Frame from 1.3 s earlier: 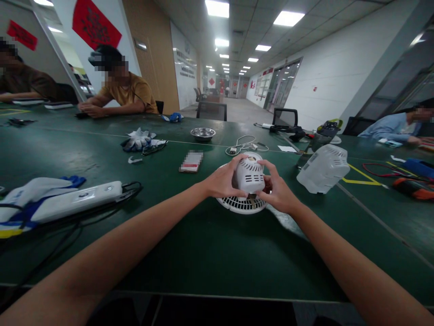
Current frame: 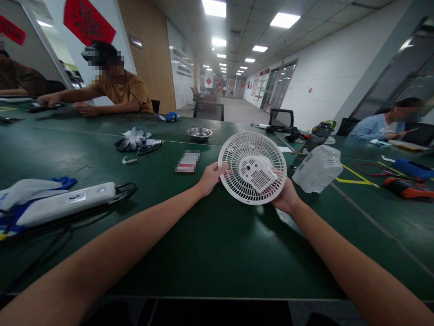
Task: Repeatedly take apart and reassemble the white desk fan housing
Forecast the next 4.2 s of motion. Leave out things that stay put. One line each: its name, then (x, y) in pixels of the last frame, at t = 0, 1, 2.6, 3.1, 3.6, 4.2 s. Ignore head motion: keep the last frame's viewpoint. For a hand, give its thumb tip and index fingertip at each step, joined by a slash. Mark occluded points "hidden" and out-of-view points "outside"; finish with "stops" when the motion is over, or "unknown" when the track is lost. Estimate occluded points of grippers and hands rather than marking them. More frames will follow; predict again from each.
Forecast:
round white fan grille with motor: (252, 168) (246, 176) stops
large white plastic fan housing: (318, 169) (318, 169) (300, 157) (329, 162) (329, 165) (329, 170)

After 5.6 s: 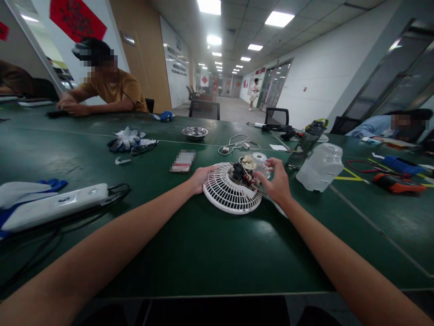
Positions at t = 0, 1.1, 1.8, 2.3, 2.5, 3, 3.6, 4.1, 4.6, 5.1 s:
round white fan grille with motor: (233, 187) (233, 192) (230, 204) (230, 208) (229, 208) (229, 208) (228, 205) (231, 195) (233, 197) (233, 197)
small white vented motor cover: (260, 164) (245, 172) (247, 178) (246, 181) (246, 180) (245, 180) (244, 178) (245, 176) (242, 176) (241, 178)
left hand: (219, 168)/(223, 167) (232, 175)/(234, 158) (238, 191)/(236, 178) (235, 194)/(239, 176) (234, 195)/(241, 175) (235, 194)/(239, 176) (235, 194)/(241, 173) (232, 181)/(239, 158) (234, 196)/(243, 153) (234, 197)/(242, 157)
right hand: (255, 172)/(263, 160) (248, 184)/(255, 156) (250, 192)/(251, 159) (249, 193)/(249, 159) (249, 193)/(249, 159) (248, 195)/(251, 157) (245, 194)/(249, 162) (244, 189)/(251, 161) (246, 197)/(248, 161) (247, 196)/(247, 164)

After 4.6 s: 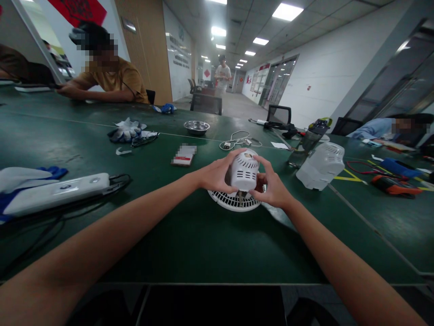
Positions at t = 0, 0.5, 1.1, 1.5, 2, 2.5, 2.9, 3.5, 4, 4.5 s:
round white fan grille with motor: (235, 192) (235, 192) (240, 183) (247, 166) (244, 169) (241, 171) stops
small white vented motor cover: (244, 172) (243, 174) (252, 164) (268, 154) (256, 174) (270, 162) (283, 169) stops
large white plastic fan housing: (321, 166) (321, 166) (321, 166) (321, 166) (321, 166) (321, 166) (321, 166) (322, 164) (298, 157) (321, 159)
left hand: (236, 191)/(247, 149) (236, 192)/(245, 153) (231, 165)/(229, 153) (214, 145)/(220, 147) (224, 157)/(222, 161) (223, 158)/(222, 161) stops
right hand: (248, 192)/(252, 158) (249, 192)/(250, 160) (253, 178)/(263, 150) (263, 165)/(266, 155) (257, 167)/(245, 172) (268, 166)/(280, 155) (277, 174)/(288, 162) (307, 170)/(333, 169) (289, 162)/(312, 157) (317, 159)/(340, 158)

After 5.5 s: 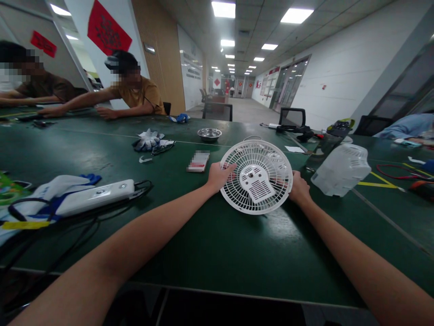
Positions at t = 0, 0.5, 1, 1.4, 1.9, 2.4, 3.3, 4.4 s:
round white fan grille with motor: (256, 177) (252, 172) (253, 180) (246, 190) (246, 190) (248, 192) (245, 202) (249, 195)
small white vented motor cover: (301, 176) (301, 176) (301, 176) (301, 176) (277, 166) (266, 166) (261, 176) (258, 174)
left hand: (236, 164)/(234, 167) (229, 156)/(229, 162) unknown
right hand: (275, 177)/(289, 173) (271, 172)/(257, 179) (269, 178)/(277, 165) (273, 177)/(279, 164) (288, 166)/(288, 164) (276, 175)/(282, 156) (264, 188)/(269, 156) (263, 192)/(268, 159)

